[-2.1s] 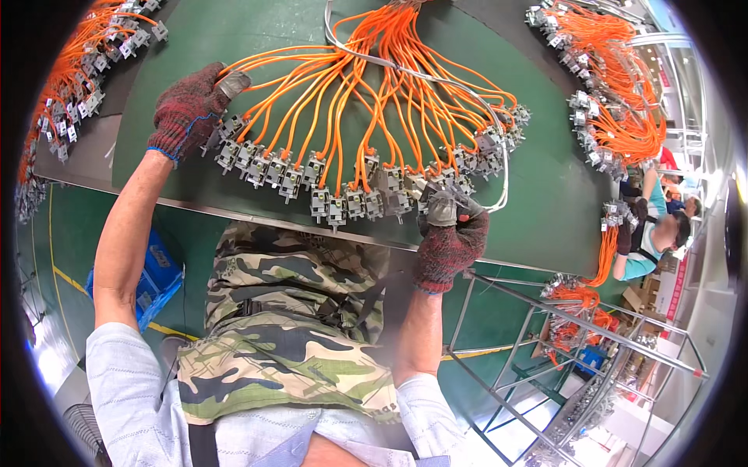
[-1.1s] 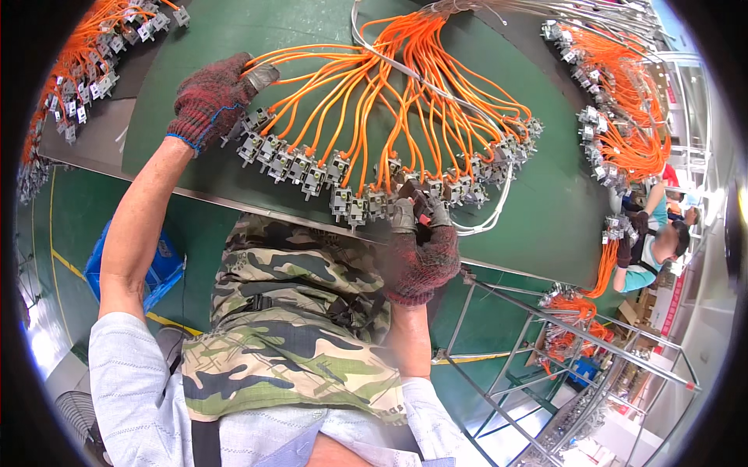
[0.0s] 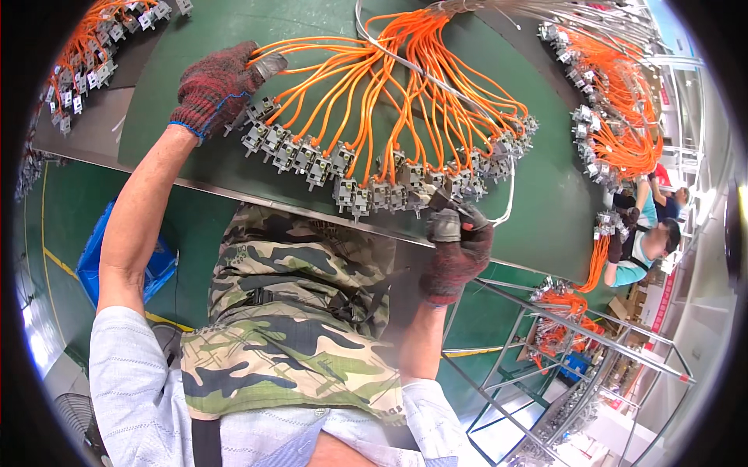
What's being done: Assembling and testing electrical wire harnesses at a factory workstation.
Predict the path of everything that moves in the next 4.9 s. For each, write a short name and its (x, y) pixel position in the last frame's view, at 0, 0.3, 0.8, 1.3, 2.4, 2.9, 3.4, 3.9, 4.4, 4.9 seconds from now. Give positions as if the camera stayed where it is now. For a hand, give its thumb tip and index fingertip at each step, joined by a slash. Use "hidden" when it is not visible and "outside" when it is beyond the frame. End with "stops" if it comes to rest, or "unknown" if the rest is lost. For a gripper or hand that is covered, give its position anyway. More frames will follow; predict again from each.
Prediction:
orange wire harness bundle with metal ends: (397, 99) (399, 100) (399, 99) (398, 101) (396, 101) (397, 100) (402, 98) (397, 98) (406, 103) (450, 110)
test clip probe with gray cable: (442, 202) (426, 209) (417, 210) (407, 208) (376, 204) (376, 206) (392, 201) (602, 132) (428, 229) (473, 199)
left hand: (282, 61)/(250, 58) (278, 61)/(250, 56) (277, 62)/(250, 55) (275, 61)/(250, 61) (284, 61)/(251, 61) (282, 62)/(253, 61) (279, 69)/(262, 48) (228, 146)/(239, 54) (265, 167)/(258, 74) (347, 188)/(331, 104)
right hand: (448, 211)/(464, 207) (431, 217)/(446, 213) (419, 223)/(437, 212) (408, 220)/(426, 210) (376, 213)/(396, 204) (379, 217)/(396, 208) (389, 212)/(409, 201) (606, 163)/(624, 157) (424, 246)/(449, 233) (478, 211)/(488, 206)

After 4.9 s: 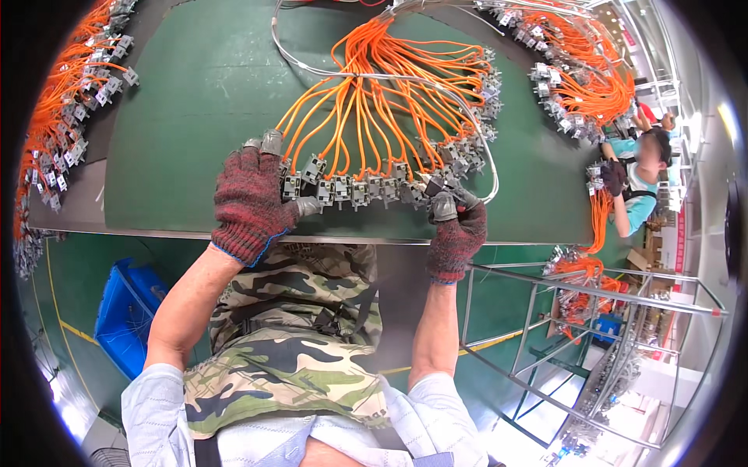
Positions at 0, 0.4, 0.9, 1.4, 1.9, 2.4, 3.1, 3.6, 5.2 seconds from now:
orange wire harness bundle with metal ends: (386, 105) (388, 105) (387, 107) (385, 104) (385, 107) (386, 107) (386, 105) (385, 106) (419, 111)
test clip probe with gray cable: (436, 187) (432, 181) (423, 198) (417, 194) (421, 193) (412, 194) (402, 197) (391, 202) (428, 204)
left hand: (308, 207)/(270, 133) (307, 206)/(270, 135) (304, 207)/(268, 134) (310, 202)/(270, 131) (313, 201)/(273, 131) (313, 203)/(271, 131) (313, 204)/(274, 130) (312, 203)/(272, 133) (323, 222)/(325, 169)
right hand: (443, 198)/(454, 189) (438, 190)/(448, 181) (432, 206)/(442, 196) (422, 198)/(433, 195) (430, 198)/(438, 192) (422, 202)/(431, 195) (406, 208)/(420, 198) (396, 206)/(410, 199) (444, 208)/(450, 204)

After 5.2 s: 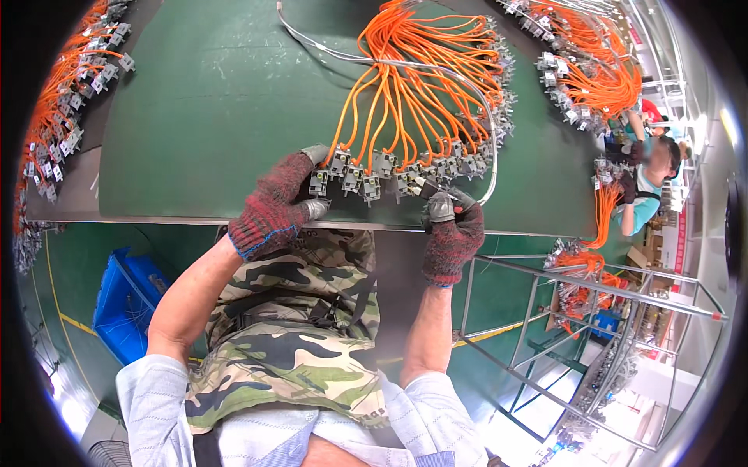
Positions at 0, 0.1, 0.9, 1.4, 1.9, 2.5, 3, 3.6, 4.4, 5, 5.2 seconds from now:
orange wire harness bundle with metal ends: (423, 93) (422, 93) (429, 91) (432, 93) (437, 95) (439, 95) (438, 91) (438, 88) stops
test clip probe with gray cable: (430, 190) (430, 188) (425, 182) (429, 200) (422, 203) (421, 202) (405, 189) (402, 184) (397, 194) (395, 189) (407, 197)
left hand: (320, 208)/(323, 152) (317, 203)/(322, 147) (332, 212)/(344, 156) (342, 206)/(350, 155) (346, 198)/(361, 159) (348, 197)/(369, 160) (355, 201)/(372, 156) (349, 194)/(368, 156) stops
right hand: (447, 195)/(454, 192) (442, 193)/(449, 191) (435, 183)/(443, 182) (442, 204)/(451, 201) (431, 210)/(445, 206) (427, 210)/(442, 206) (411, 200)/(424, 193) (408, 196)/(418, 190) (407, 197)/(414, 195) (404, 194)/(415, 193) (418, 197)/(423, 195)

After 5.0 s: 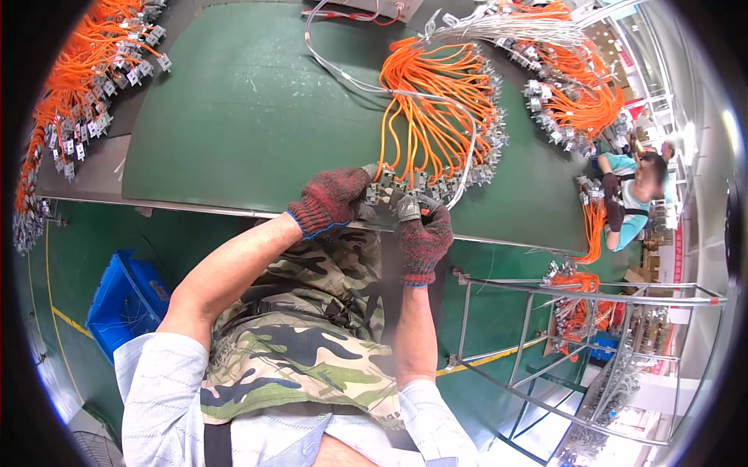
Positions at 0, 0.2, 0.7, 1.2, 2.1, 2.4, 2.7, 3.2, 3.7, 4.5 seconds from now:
orange wire harness bundle with metal ends: (437, 113) (438, 111) (434, 94) (444, 108) (444, 108) (454, 115) (533, 94) (600, 171) (551, 130) (533, 7)
test clip probe with gray cable: (400, 197) (410, 205) (357, 186) (296, 167) stops
left hand: (358, 199)/(376, 171) (356, 200)/(372, 172) (378, 203)/(391, 172) (369, 212)/(377, 178) (346, 232)/(359, 208) (345, 225)/(355, 211) (467, 251)/(489, 240) (493, 215)/(490, 199) (445, 177)/(432, 161) unknown
right hand: (408, 199)/(417, 200) (420, 202)/(423, 202) (444, 106)/(457, 81) (332, 216)/(321, 188) (404, 88)/(431, 84) (411, 60)/(411, 57) (562, 65)/(553, 62) (610, 132)/(605, 133) (586, 94)/(588, 93) outside

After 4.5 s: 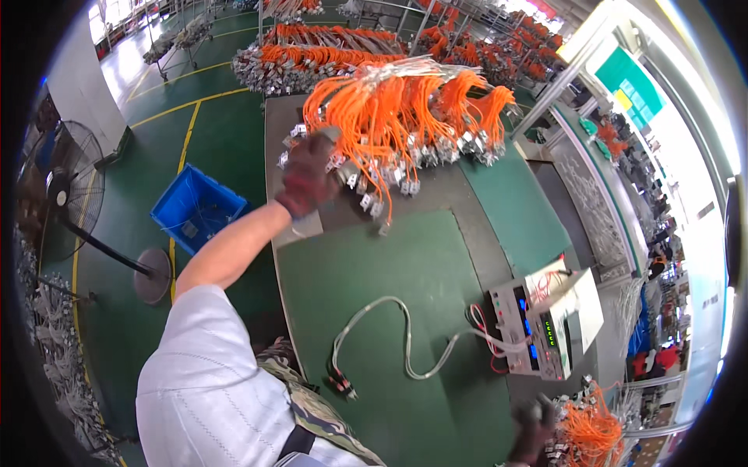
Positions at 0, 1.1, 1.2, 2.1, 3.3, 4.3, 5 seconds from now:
orange wire harness bundle with metal ends: (351, 123) (346, 184) (352, 212) outside outside outside outside
left hand: (349, 170)/(328, 137) (383, 199)/(369, 142) (388, 235)/(379, 173) (430, 434)/(455, 431) outside (449, 459)/(461, 459) (401, 416)/(427, 406)
right hand: (534, 401)/(537, 393) (374, 172)/(369, 162) (380, 201)/(372, 184) outside outside outside outside

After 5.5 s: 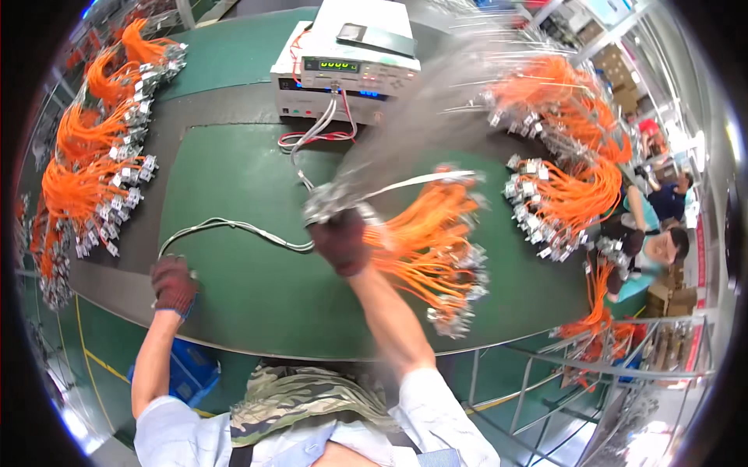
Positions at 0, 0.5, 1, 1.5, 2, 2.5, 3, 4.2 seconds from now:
orange wire harness bundle with metal ends: (409, 239) (383, 250) (369, 234) (363, 273) (363, 273) (363, 273) (363, 273) (371, 256)
left hand: (191, 273)/(187, 252) (347, 237)/(343, 206) (338, 205)/(320, 172) (236, 400)/(236, 397) (237, 445)/(237, 444) (253, 447)/(254, 448) (242, 378)/(243, 370) (335, 185)/(320, 165)
right hand: (323, 210)/(318, 196) (276, 236)/(271, 221) (282, 229)/(288, 207) (384, 420)/(383, 416) (378, 432)/(378, 428) (381, 424)/(381, 420) (412, 378)/(419, 366) (343, 352)/(348, 334)

